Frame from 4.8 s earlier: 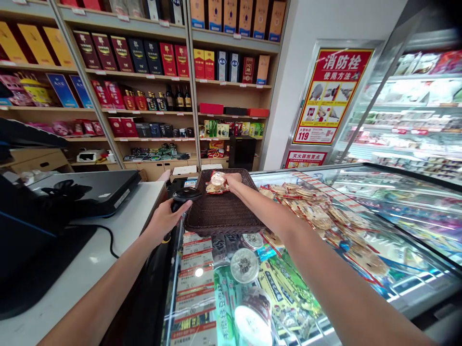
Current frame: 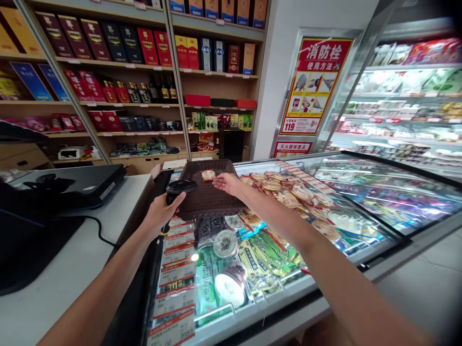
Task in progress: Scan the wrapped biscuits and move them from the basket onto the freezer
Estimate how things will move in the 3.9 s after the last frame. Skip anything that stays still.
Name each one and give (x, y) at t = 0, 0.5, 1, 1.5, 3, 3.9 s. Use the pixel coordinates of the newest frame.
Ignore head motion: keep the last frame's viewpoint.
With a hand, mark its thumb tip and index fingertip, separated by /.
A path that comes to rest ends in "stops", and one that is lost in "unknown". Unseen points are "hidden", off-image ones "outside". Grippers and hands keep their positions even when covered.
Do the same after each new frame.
black handheld barcode scanner: (179, 188) (169, 190) (171, 186) (218, 189) (219, 225) (218, 230)
wrapped round biscuit: (209, 175) (207, 176) (211, 183) (245, 186) hidden hidden
left hand: (188, 193)/(180, 203) (174, 194)/(168, 205) (178, 190)/(170, 203) (229, 197)/(217, 206) (223, 235)/(212, 232) (225, 244)/(217, 237)
right hand: (217, 177)/(215, 178) (200, 178)/(207, 175) (210, 188)/(213, 180) (238, 192)/(242, 189) (271, 188)/(275, 187) (242, 217)/(249, 230)

